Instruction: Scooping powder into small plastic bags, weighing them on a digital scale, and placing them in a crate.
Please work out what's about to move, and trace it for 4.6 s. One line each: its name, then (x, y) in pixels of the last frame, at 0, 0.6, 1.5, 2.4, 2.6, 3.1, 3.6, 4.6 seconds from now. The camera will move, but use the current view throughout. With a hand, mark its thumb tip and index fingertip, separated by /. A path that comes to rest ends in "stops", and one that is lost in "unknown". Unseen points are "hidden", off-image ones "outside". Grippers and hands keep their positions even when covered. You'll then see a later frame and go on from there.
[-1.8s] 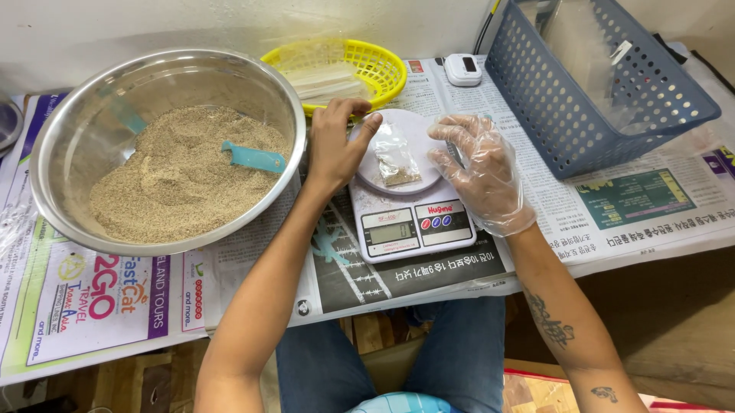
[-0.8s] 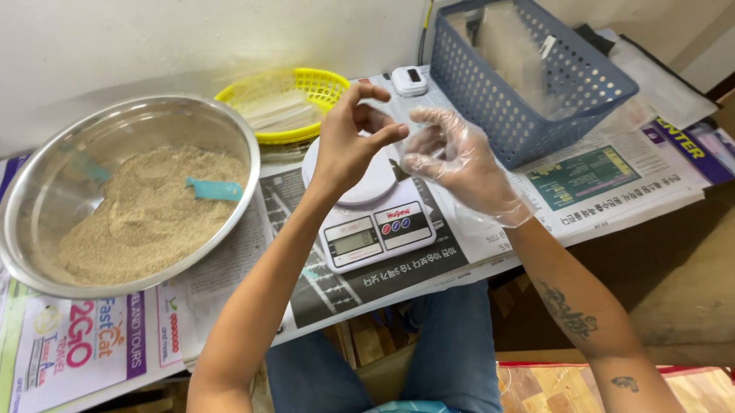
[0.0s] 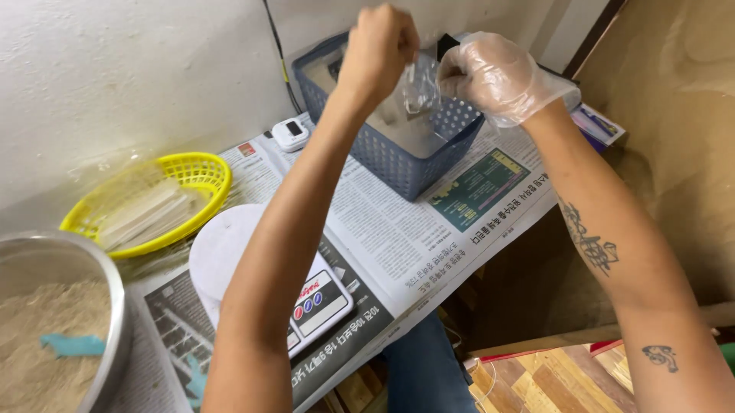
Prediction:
small clear plastic bag: (419, 87) (417, 102) (399, 116) hidden hidden hidden hidden hidden
small clear plastic bag: hidden hidden hidden hidden hidden (157, 192) (207, 244) (196, 256)
left hand: (392, 54)/(412, 61) (401, 89)/(411, 94) (379, 98)/(372, 88) (155, 208)/(143, 204) (155, 202)/(150, 202) (150, 184)/(136, 175) (203, 229)/(186, 224) (183, 238)/(174, 228)
right hand: (455, 86)/(443, 89) (425, 125)/(439, 131) (413, 135)/(426, 135) (215, 178)/(230, 177) (203, 213)/(216, 213) (209, 209)/(204, 204) (184, 230)/(187, 220) (177, 235)/(176, 239)

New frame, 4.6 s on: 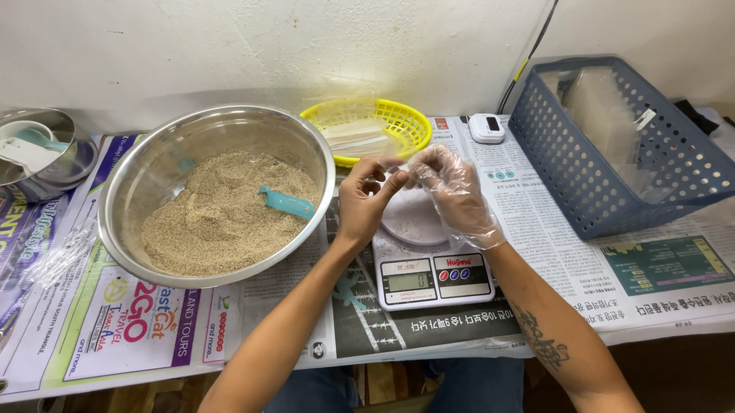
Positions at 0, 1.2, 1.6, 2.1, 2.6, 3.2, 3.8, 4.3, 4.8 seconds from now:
small clear plastic bag: (408, 189) (406, 182) (404, 184) (405, 215) (221, 136) (227, 136) (205, 133) (183, 127) (198, 133)
teal plastic measuring scoop: (287, 203) (287, 203) (287, 203) (287, 203) (287, 203) (267, 151) (285, 172) (216, 161) (251, 167)
left hand: (411, 171)/(402, 160) (397, 190)/(405, 170) (400, 190)/(397, 178) (406, 226)/(398, 212) (197, 144)/(198, 148) (207, 145)/(208, 146) (188, 141)/(187, 145) (169, 140)/(163, 136) (178, 148)/(180, 140)
right hand: (405, 166)/(403, 169) (396, 196)/(404, 192) (396, 203)/(391, 197) (421, 141)/(423, 142) (290, 191)/(326, 195) (286, 141)/(290, 130) (296, 162)/(319, 162) (222, 142)/(248, 165) (254, 140)/(265, 162)

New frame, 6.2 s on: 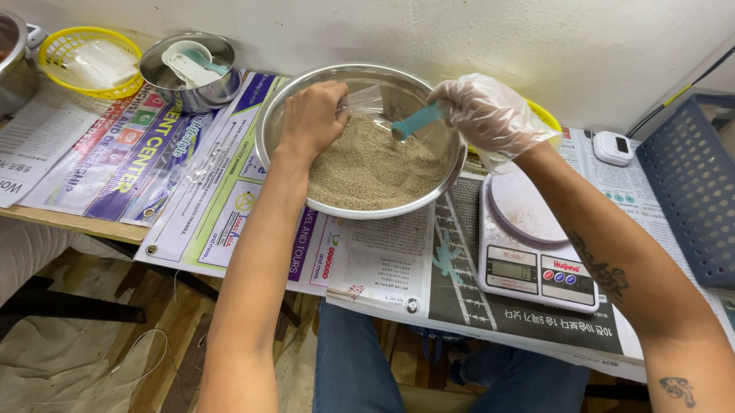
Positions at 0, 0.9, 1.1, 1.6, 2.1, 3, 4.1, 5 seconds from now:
small clear plastic bag: (363, 102) (360, 103) (354, 100) (352, 95) (357, 96) (504, 135) (543, 178) (534, 200)
teal plastic measuring scoop: (417, 122) (407, 83) (396, 72) (388, 57) (411, 53) (409, 169) stops
left hand: (344, 112)/(344, 111) (367, 127)/(355, 121) (359, 86)/(361, 118) (317, 64)/(365, 106) (326, 67)/(366, 114) (534, 115)/(534, 122) (544, 164)/(537, 163) (528, 175)/(521, 156)
right hand: (443, 103)/(429, 109) (446, 63)/(426, 66) (436, 52)/(420, 53) (426, 37)/(410, 34) (461, 40)/(444, 40) (510, 136)/(501, 130) (546, 169)/(549, 142) (541, 175)/(566, 143)

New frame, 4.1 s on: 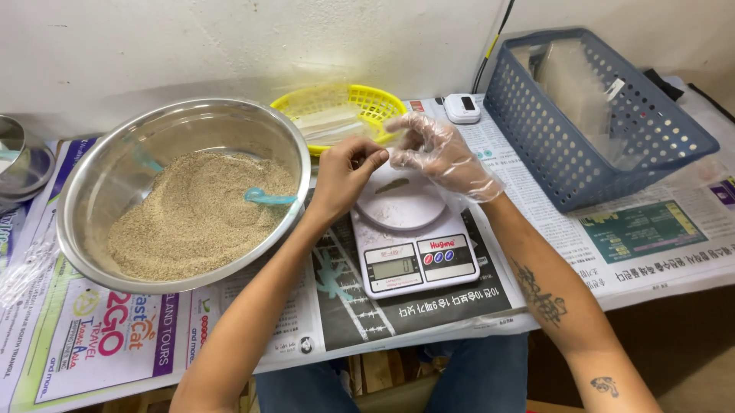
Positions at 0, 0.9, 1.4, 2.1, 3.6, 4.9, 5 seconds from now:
small clear plastic bag: (390, 168) (394, 190) stops
left hand: (389, 152)/(385, 153) (380, 167)/(368, 151) (383, 169)/(366, 144) (374, 166)/(364, 146) (375, 172)/(370, 156) (375, 166)/(371, 159) (386, 170)/(370, 159)
right hand: (388, 159)/(382, 131) (390, 163)/(402, 126) (386, 172)/(390, 143) (406, 168)/(415, 121) (394, 173)/(392, 142) (403, 151)/(404, 135) (404, 152)/(404, 136)

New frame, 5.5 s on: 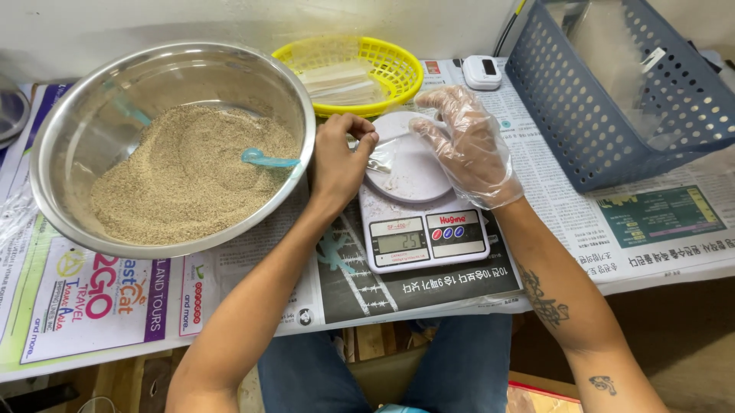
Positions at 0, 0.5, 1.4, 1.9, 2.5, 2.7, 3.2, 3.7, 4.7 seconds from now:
small clear plastic bag: (380, 155) (402, 148) (416, 156) (515, 130) (688, 59) (658, 83) (628, 102) hidden hidden
left hand: (377, 136)/(372, 130) (394, 118)/(387, 118) (412, 139)/(404, 126) (511, 80)/(510, 96) (690, 24)/(690, 26) (621, 55)/(637, 63) (620, 72)/(632, 56) outside/(490, 2) (333, 64)/(336, 71)
right hand: (407, 118)/(418, 101) (404, 122)/(406, 119) (404, 151)/(407, 113) (520, 152)/(525, 105) (706, 70)/(724, 36) (676, 89)/(684, 62) (632, 125)/(618, 118) (680, 66)/(672, 62) (410, 113)/(406, 73)

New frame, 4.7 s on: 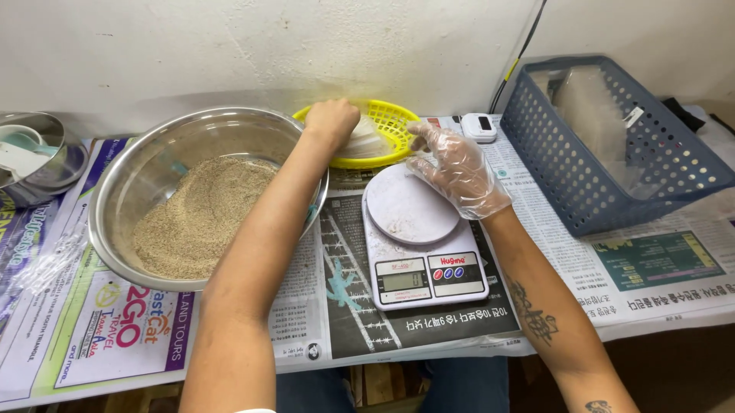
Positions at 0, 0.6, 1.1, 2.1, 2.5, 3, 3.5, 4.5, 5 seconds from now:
small clear plastic bag: hidden (385, 133) (416, 181) (400, 184) (398, 189) (402, 176) (403, 177) (417, 189) (339, 193)
left hand: (345, 118)/(348, 124) (395, 116)/(384, 114) (410, 159)/(409, 157) (399, 164)/(388, 168) (398, 166)/(387, 172) (399, 180)/(397, 158) (398, 182)/(392, 174) (422, 204)/(411, 182) (319, 196)/(319, 198)
right hand: (410, 161)/(405, 128) (421, 149)/(424, 123) (423, 162)/(429, 131) (402, 164)/(415, 141) (394, 172)/(397, 166) (407, 172)/(410, 166) (399, 187)/(392, 181) (405, 190)/(409, 204) (378, 156)/(375, 132)

